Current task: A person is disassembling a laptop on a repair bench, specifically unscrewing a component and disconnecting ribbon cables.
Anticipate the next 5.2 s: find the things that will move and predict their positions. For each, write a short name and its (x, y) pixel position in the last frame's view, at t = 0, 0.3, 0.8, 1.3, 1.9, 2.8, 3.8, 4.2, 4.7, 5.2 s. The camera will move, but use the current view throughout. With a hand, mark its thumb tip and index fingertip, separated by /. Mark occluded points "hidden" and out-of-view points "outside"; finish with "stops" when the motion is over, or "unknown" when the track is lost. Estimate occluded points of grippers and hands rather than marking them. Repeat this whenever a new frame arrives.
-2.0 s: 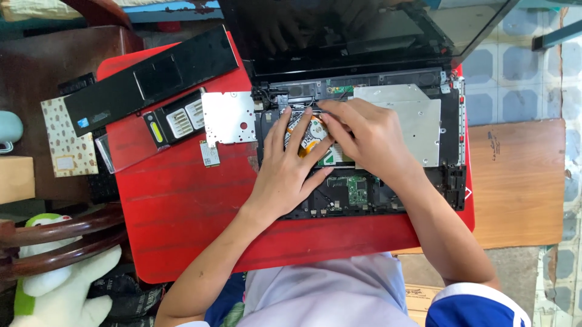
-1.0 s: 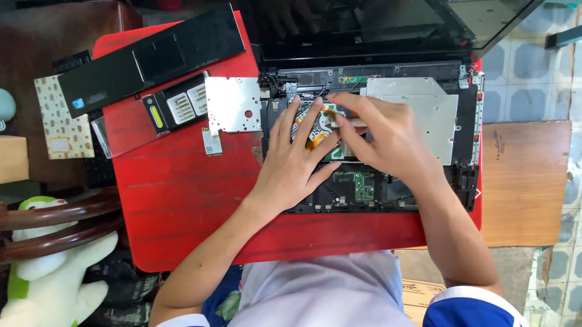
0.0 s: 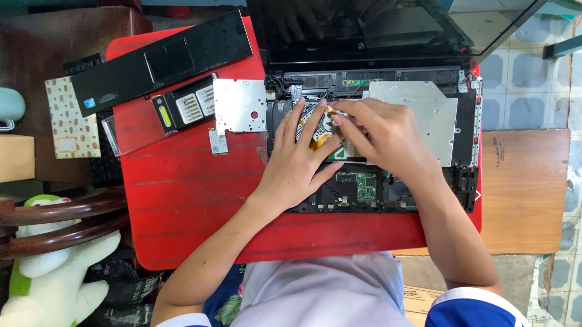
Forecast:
small silver precision screwdriver: (342, 114) (363, 114) (364, 120) (361, 120) (364, 119) (365, 121) (367, 122) (367, 118) (363, 128) (352, 128)
left hand: (344, 160)/(343, 133) (344, 161)/(348, 130) (343, 160)/(350, 130) (343, 160)/(348, 130) (343, 161)/(349, 129) (342, 161)/(350, 129) (343, 161)/(350, 127) (337, 157)/(344, 127) (336, 152)/(337, 119) (333, 151)/(336, 119)
right hand: (337, 116)/(327, 106) (347, 115)/(339, 86) (351, 114)/(341, 101) (350, 117)/(341, 101) (348, 115)/(340, 96) (352, 117)/(343, 102) (353, 117)/(341, 106) (357, 119)/(351, 99) (351, 127)/(344, 118) (345, 131)/(345, 121)

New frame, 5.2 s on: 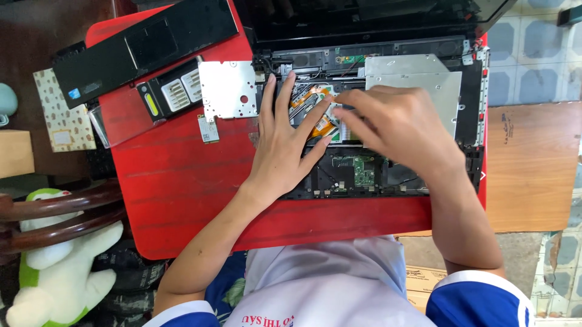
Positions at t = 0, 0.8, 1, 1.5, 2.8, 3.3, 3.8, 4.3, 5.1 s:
small silver precision screwdriver: (346, 107) (357, 119) (333, 119) (338, 121) (336, 132) (340, 134) hidden hidden (341, 131)
right hand: (338, 110)/(339, 100) (349, 119)/(331, 104) (341, 124)/(331, 111) (342, 124)/(328, 107) (335, 137)/(336, 130) (340, 137)/(337, 128) (345, 140)/(316, 121) (345, 140)/(318, 120) (340, 139)/(330, 122)

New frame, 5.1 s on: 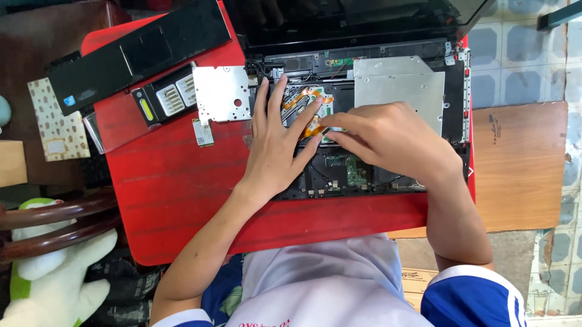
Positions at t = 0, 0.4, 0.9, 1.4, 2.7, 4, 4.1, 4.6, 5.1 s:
small silver precision screwdriver: (333, 130) (333, 129) (333, 128) (332, 130) (317, 141) (321, 136) (318, 136) (324, 134) hidden
left hand: (318, 132)/(320, 99) (318, 133)/(320, 100) (313, 129)/(320, 99) (299, 128)/(319, 98) stops
right hand: (332, 138)/(322, 123) (330, 138)/(322, 124) (333, 132)/(327, 124) (329, 137)/(325, 125) (324, 141)/(316, 133) (322, 141)/(305, 122) (321, 141)/(304, 124) (320, 139)/(305, 118) (317, 139)/(305, 132)

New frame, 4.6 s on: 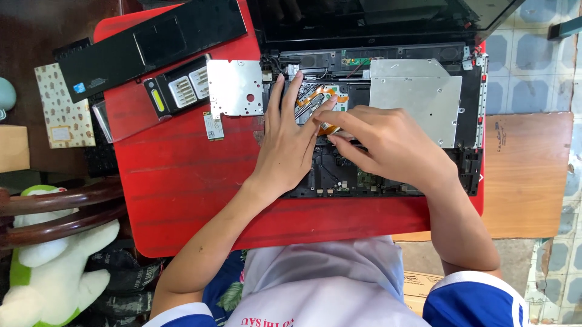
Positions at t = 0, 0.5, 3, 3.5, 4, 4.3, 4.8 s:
small silver precision screwdriver: (338, 133) hidden hidden hidden hidden hidden (366, 87)
right hand: (334, 138)/(320, 116) (331, 138)/(319, 130) (328, 129)/(320, 121) (328, 127)/(320, 118) (322, 131)/(313, 122) (328, 134)/(308, 115) (344, 91)/(342, 68)

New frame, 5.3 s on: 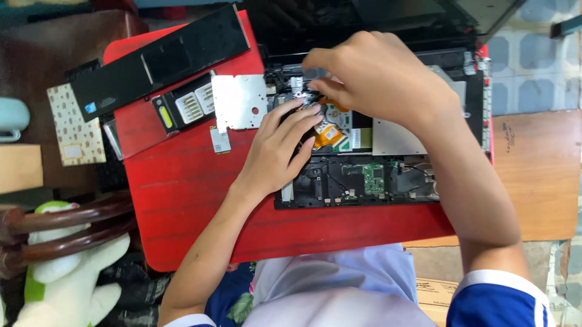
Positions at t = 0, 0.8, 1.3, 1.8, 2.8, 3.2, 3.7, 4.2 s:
small silver precision screwdriver: (326, 80) (311, 82) (313, 83) (312, 84) (310, 82) (311, 83) (324, 81) (314, 82)
left hand: (313, 137)/(320, 116) (298, 126)/(306, 111) (287, 119)/(296, 104) (288, 119)/(295, 104) (288, 120)/(297, 105) (290, 121)/(299, 106) stops
right hand: (317, 82)/(314, 66) (312, 84)/(314, 78) (326, 90)/(299, 71) (315, 91)/(303, 78) (312, 89)/(303, 76) (311, 87)/(304, 74) (322, 82)/(304, 66) (316, 85)/(301, 69)

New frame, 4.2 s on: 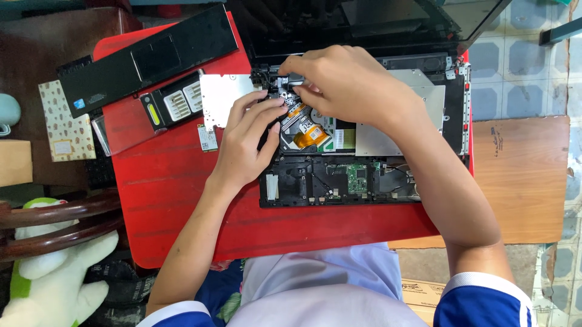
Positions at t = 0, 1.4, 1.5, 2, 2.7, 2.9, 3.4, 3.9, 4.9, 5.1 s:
right hand: (300, 85)/(286, 70) (306, 86)/(280, 71) (306, 86)/(282, 71) (299, 85)/(284, 72) (297, 93)/(276, 81) (284, 85)/(283, 80) (296, 91)/(271, 74) (291, 89)/(274, 74) (287, 88)/(273, 78) (294, 89)/(270, 70)

